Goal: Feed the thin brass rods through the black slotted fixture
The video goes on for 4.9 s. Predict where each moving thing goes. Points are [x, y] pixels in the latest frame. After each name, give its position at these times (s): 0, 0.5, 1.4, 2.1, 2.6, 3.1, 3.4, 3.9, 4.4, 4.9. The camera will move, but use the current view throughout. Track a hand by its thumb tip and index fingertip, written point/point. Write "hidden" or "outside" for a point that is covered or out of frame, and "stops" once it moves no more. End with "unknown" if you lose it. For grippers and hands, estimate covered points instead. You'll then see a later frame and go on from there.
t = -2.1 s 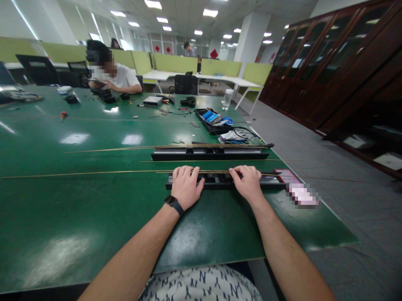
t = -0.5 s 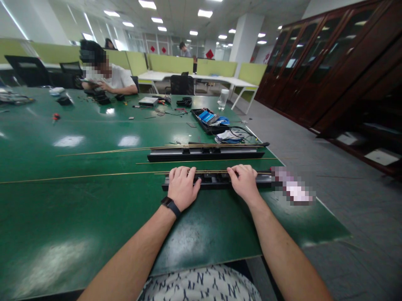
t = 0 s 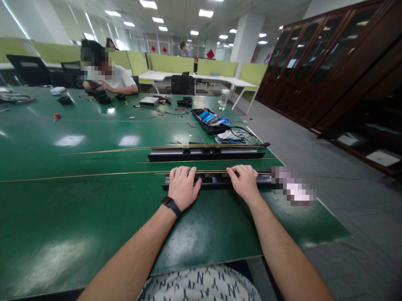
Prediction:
thin brass rod: [229, 171] [229, 171] [227, 171] [222, 172] [220, 172] [218, 173] [215, 173] [213, 173] [210, 174] [208, 175]

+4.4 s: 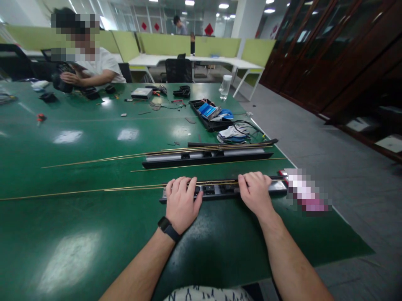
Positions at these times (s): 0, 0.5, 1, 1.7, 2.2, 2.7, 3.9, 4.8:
right hand: [240, 177]/[242, 186] [240, 177]/[243, 187] [240, 178]/[243, 188] [239, 178]/[242, 187] [239, 177]/[242, 187] [235, 178]/[237, 187] [237, 178]/[238, 182] [232, 180]/[234, 183]

